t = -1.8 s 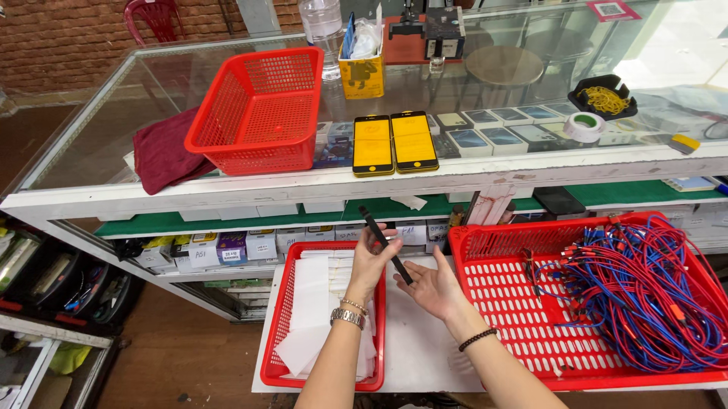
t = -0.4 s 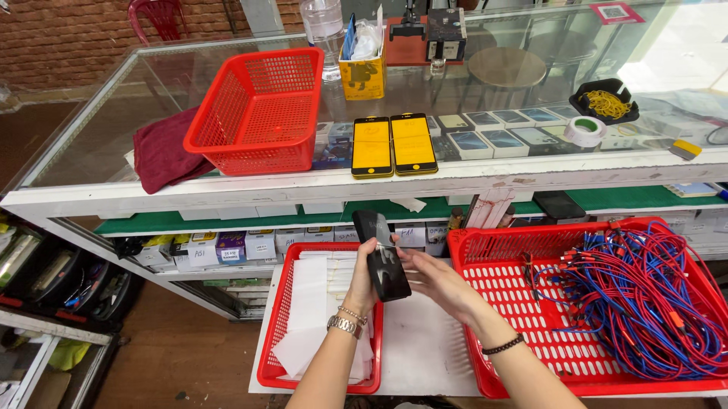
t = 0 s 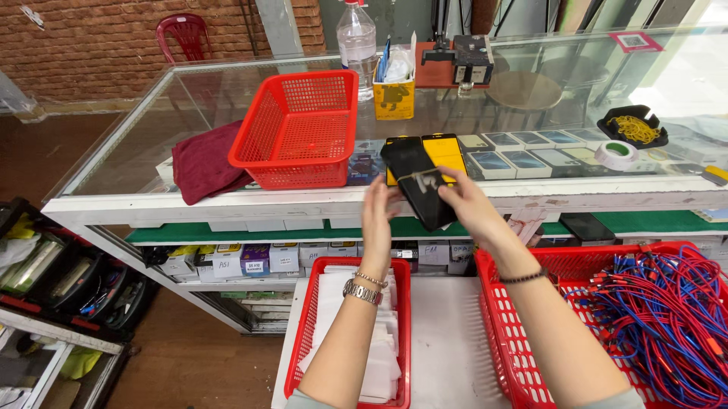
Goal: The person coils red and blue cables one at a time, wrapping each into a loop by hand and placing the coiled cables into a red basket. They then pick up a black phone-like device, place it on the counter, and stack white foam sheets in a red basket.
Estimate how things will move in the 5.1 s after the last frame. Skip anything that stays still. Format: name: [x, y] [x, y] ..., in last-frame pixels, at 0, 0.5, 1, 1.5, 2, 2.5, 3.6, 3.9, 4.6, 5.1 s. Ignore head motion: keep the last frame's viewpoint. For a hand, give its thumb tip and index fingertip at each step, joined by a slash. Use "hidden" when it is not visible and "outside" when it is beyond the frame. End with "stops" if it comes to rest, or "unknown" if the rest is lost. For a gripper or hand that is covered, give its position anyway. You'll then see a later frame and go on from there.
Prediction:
black phone-like bundle with rubber band: [419, 183] [443, 156] [439, 158] [434, 160] [434, 160] [434, 160] [520, 194] [571, 280] [522, 272] [541, 263]
yellow screen protector stack: [395, 165] [395, 165] [395, 165] [395, 165] [395, 165] [395, 165] [460, 190] [488, 266] [476, 284] [514, 283]
red perforated plastic basket: [300, 128] [302, 128] [472, 177] [572, 323] [549, 330] [573, 332] stops
left hand: [380, 189]/[385, 178] [276, 156]/[246, 154] [389, 299]/[395, 267] [500, 294]/[489, 274] [492, 306]/[468, 271] [425, 241]/[402, 218] [448, 199]/[453, 189] [471, 269]/[483, 263] [458, 290]/[468, 287] [497, 287]/[494, 271]
right hand: [441, 190]/[438, 170] [456, 162]/[468, 147] [537, 174]/[552, 133] [622, 310]/[620, 289] [587, 309]/[600, 290] [519, 226]/[516, 227] [522, 208]/[509, 196] [567, 291]/[564, 270] [529, 287]/[519, 255] [555, 281]/[543, 274]

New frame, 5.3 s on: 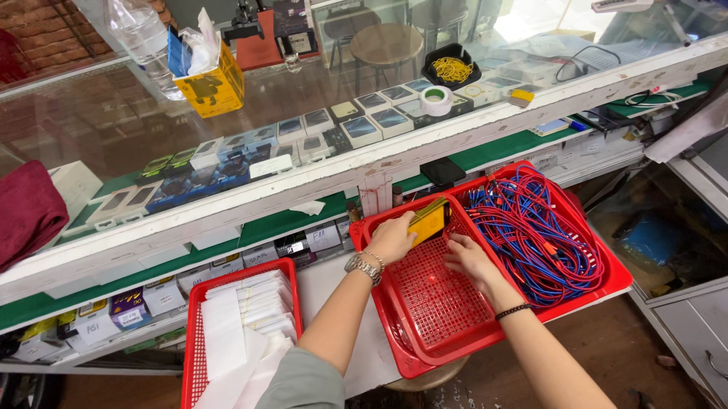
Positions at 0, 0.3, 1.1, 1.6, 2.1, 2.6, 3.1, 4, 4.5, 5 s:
yellow screen protector stack: [427, 224] [425, 232] [415, 238] stops
red basket of white foam sleeves: [245, 341] [245, 341] [253, 348] [318, 319] [316, 321] [304, 319] [287, 324] stops
bunch of white foam sheets: [235, 357] [235, 357] [235, 357] [235, 357] [235, 357] [281, 334] [299, 313] [293, 364] [287, 344] [287, 297]
left hand: [413, 237]/[411, 218] [410, 241]/[414, 217] [316, 298]/[310, 304] [326, 268]/[328, 263] [279, 310]/[261, 284] [262, 309]/[248, 288] [252, 294]/[265, 292] [299, 349]/[298, 347] [237, 323]/[243, 309] [303, 301]/[315, 296]
right hand: [450, 240]/[449, 234] [440, 242]/[449, 229] [351, 250]/[344, 249] [356, 292]/[355, 275] [330, 335]/[329, 297] [297, 313]/[291, 306] [325, 293]/[324, 287] [327, 366]/[296, 325] [312, 343]/[298, 309] [301, 305]/[285, 251]

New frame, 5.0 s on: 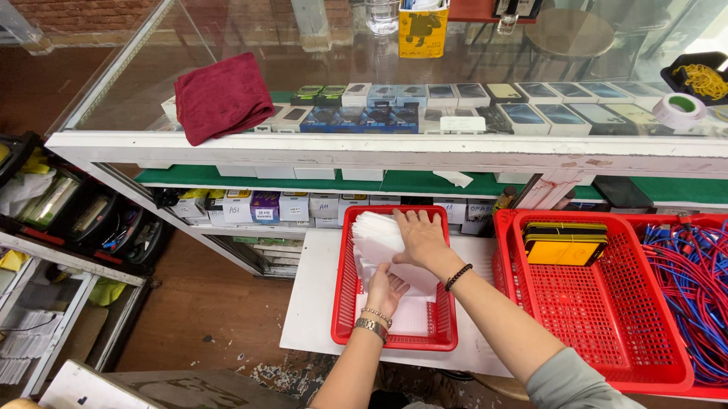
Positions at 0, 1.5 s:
bunch of white foam sheets: [390, 252] [417, 242]
left hand: [388, 262]/[398, 261] [395, 336]/[388, 309]
right hand: [396, 265]/[398, 210] [413, 239]/[425, 217]

